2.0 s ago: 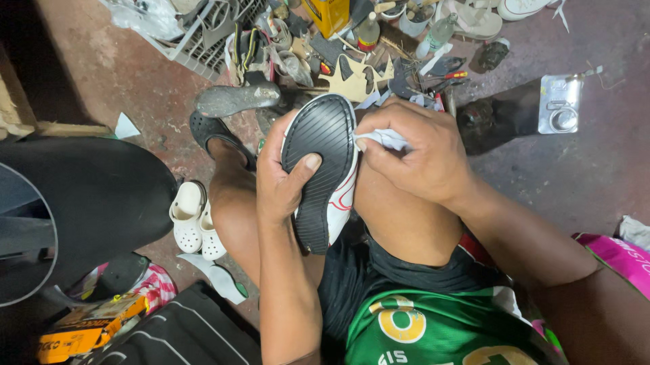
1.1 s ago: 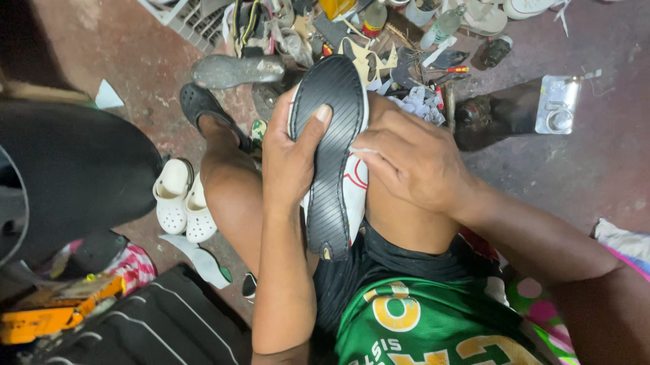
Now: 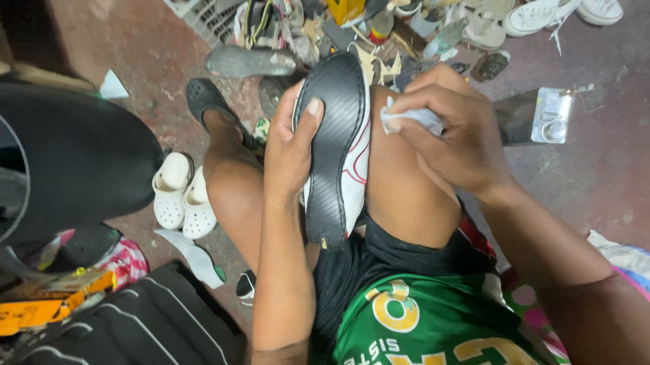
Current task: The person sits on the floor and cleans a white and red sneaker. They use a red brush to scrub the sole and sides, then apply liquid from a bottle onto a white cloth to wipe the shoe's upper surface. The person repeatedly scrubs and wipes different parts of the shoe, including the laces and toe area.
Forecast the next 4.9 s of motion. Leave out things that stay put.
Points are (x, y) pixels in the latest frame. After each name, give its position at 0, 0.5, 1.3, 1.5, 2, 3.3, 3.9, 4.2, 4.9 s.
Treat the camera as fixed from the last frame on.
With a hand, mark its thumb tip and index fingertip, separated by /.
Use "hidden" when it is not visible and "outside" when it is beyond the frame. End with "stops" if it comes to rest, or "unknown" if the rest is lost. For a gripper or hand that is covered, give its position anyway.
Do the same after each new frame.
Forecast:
white and red sneaker: (337, 148) (348, 152) (381, 144) (362, 147) (345, 131) (337, 134) (335, 137) (332, 132) (334, 127)
small white wiping cloth: (406, 120) (399, 49) (435, 107) (381, 144) hidden (347, 171) (378, 135) (328, 194) (325, 190)
left hand: (318, 101)/(318, 78) (335, 120)/(332, 84) (389, 169)/(371, 128) (379, 173)/(356, 119) (340, 182)/(305, 130) (300, 171)/(282, 131) (293, 176)/(275, 142) (293, 175)/(275, 145) (298, 178)/(282, 147)
right hand: (388, 135)/(386, 121) (386, 50)/(390, 45) (417, 113)/(418, 102) (388, 139)/(387, 125) (368, 147)/(362, 136) (347, 173)/(336, 161) (365, 151)/(357, 140) (340, 186)/(328, 181) (341, 166)/(332, 161)

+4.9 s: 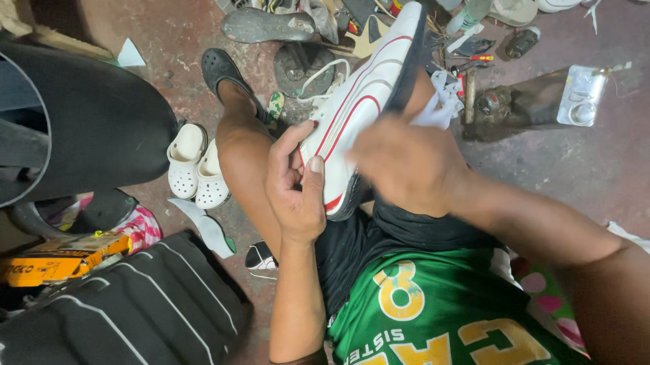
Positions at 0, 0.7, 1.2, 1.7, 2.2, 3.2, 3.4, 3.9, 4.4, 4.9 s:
white and red sneaker: (357, 109) (361, 105) (356, 108) (351, 107) (345, 100) (355, 102) (354, 100) (338, 113) (348, 101) (349, 100)
small white wiping cloth: (345, 174) (342, 169) (392, 122) (357, 166) (342, 148) (368, 130) (365, 118) (358, 89) (348, 148) (337, 177)
left hand: (316, 161)/(301, 128) (286, 184)/(295, 122) (271, 172)/(288, 117) (260, 155)/(276, 116) (268, 155)/(277, 114) (297, 163)/(287, 116) (297, 162)/(287, 117) (277, 150)/(283, 114) (292, 145)/(288, 116) (293, 147)/(284, 113)
right hand: (363, 151)/(354, 144) (363, 180)/(346, 165) (371, 127)/(365, 118) (357, 163)/(352, 157) (348, 156)/(342, 146) (373, 139)/(367, 135) (367, 168)/(358, 163) (359, 108)/(363, 93) (352, 156)/(346, 149) (346, 178)/(341, 171)

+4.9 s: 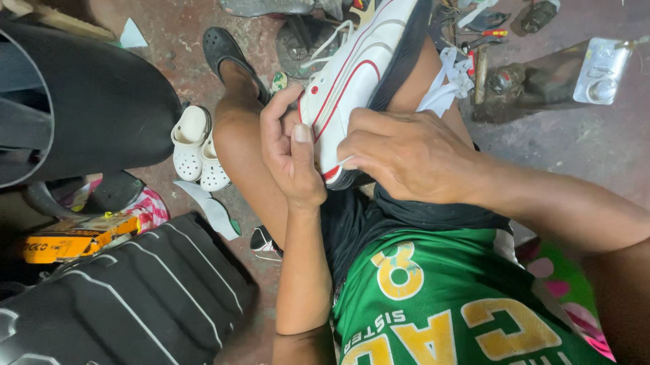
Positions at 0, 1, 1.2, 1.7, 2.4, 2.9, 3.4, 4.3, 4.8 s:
white and red sneaker: (361, 79) (390, 80) (387, 90) (408, 67) (396, 90) (391, 96) (363, 112) (358, 126) (354, 128)
small white wiping cloth: (346, 160) (425, 85) (444, 66) hidden hidden hidden (442, 52) hidden hidden
left hand: (301, 128)/(293, 92) (329, 177)/(322, 115) (335, 179)/(326, 125) (367, 190)/(351, 135) (373, 147)/(325, 104) (341, 122)/(308, 81) (355, 154)/(298, 128) (382, 187)/(387, 178) (380, 186)/(391, 171)
right hand: (356, 162)/(350, 154) (376, 158)/(363, 151) (414, 83)/(410, 73) (389, 121)/(382, 113) (426, 100)/(426, 96) (424, 126)/(414, 115) (417, 62)/(418, 58) (373, 171)/(358, 164) (361, 183)/(350, 177)

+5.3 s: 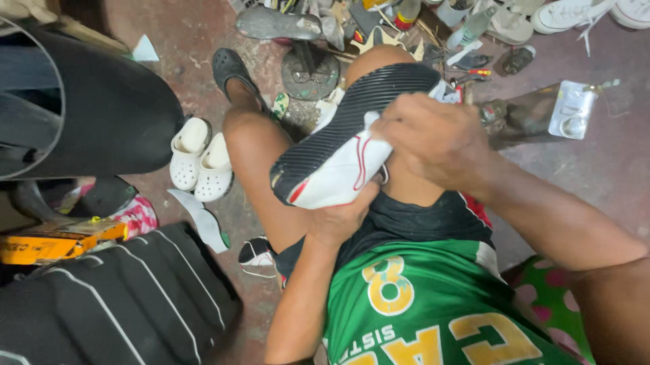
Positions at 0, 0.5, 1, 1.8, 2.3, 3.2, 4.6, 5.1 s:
white and red sneaker: (347, 142) (322, 137) (344, 115) (347, 105) (342, 93) (343, 127) (348, 130) (353, 134)
small white wiping cloth: (374, 122) (387, 73) (391, 42) (428, 97) (398, 82) hidden hidden hidden
left hand: (368, 185)/(377, 175) (336, 175)/(344, 172) (314, 159)/(306, 137) (292, 135)/(291, 123) (295, 108)/(270, 58) (333, 145)/(315, 160) (334, 150)/(299, 117) (337, 163)/(309, 135)
right hand: (388, 137)/(380, 129) (409, 93)/(402, 87) (397, 68)/(401, 55) (410, 98)/(413, 88) (396, 95)/(392, 87) (379, 106)/(370, 92) (365, 128)/(355, 113) (365, 165)/(354, 154)

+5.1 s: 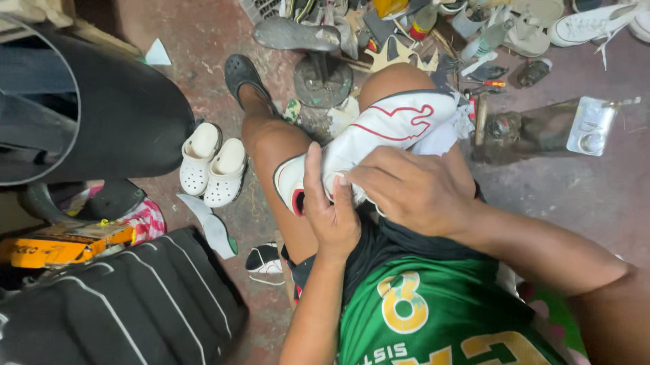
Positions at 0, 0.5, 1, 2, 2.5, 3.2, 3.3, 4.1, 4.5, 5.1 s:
white and red sneaker: (355, 147) (356, 148) (356, 145) (334, 172) (351, 164) (342, 201) (351, 187) (351, 166) (357, 153) (361, 156)
small white wiping cloth: hidden hidden hidden (400, 161) (357, 215) (467, 131) (427, 144) (344, 178) (342, 189) (354, 177)
left hand: (340, 177)/(311, 149) (338, 178)/(310, 151) (331, 175)/(298, 148) (362, 208)/(374, 197) (370, 219)/(380, 206) (295, 172)/(290, 106) (320, 150)/(326, 98) (301, 137)/(297, 87) (330, 130)/(321, 83) (359, 155)/(314, 83)
right hand: (367, 180)/(357, 170) (392, 144)/(379, 131) (417, 138)/(415, 132) (375, 162)/(373, 155) (365, 209)/(354, 206) (475, 114)/(478, 102) (434, 138)/(437, 125) (357, 165)/(346, 158) (362, 181)/(349, 173) (355, 130)/(352, 117)

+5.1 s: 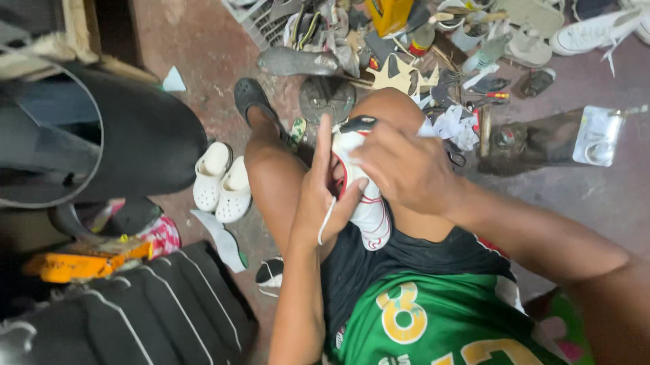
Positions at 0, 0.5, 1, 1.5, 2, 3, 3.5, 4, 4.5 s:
white and red sneaker: (363, 182) (357, 182) (347, 187) (322, 186) (333, 139) (364, 134) (355, 138) (340, 142) (345, 134)
small white wiping cloth: (356, 202) (365, 194) (390, 184) (381, 164) (430, 148) (416, 128) (425, 135) (419, 145) (364, 144)
left hand: (362, 182)/(320, 116) (360, 195)/(322, 128) (355, 212)/(316, 127) (301, 144)/(292, 102) (314, 91)/(301, 69) (349, 104)/(327, 78) (313, 103)/(320, 68) (301, 145)/(332, 97) (344, 142)/(324, 119)
right hand: (357, 159)/(354, 148) (381, 183)/(373, 178) (376, 184)/(370, 177) (381, 164)/(382, 160) (431, 127)/(429, 127) (408, 128)/(414, 125) (417, 116)/(417, 114) (407, 133)/(404, 133) (360, 137)/(361, 130)

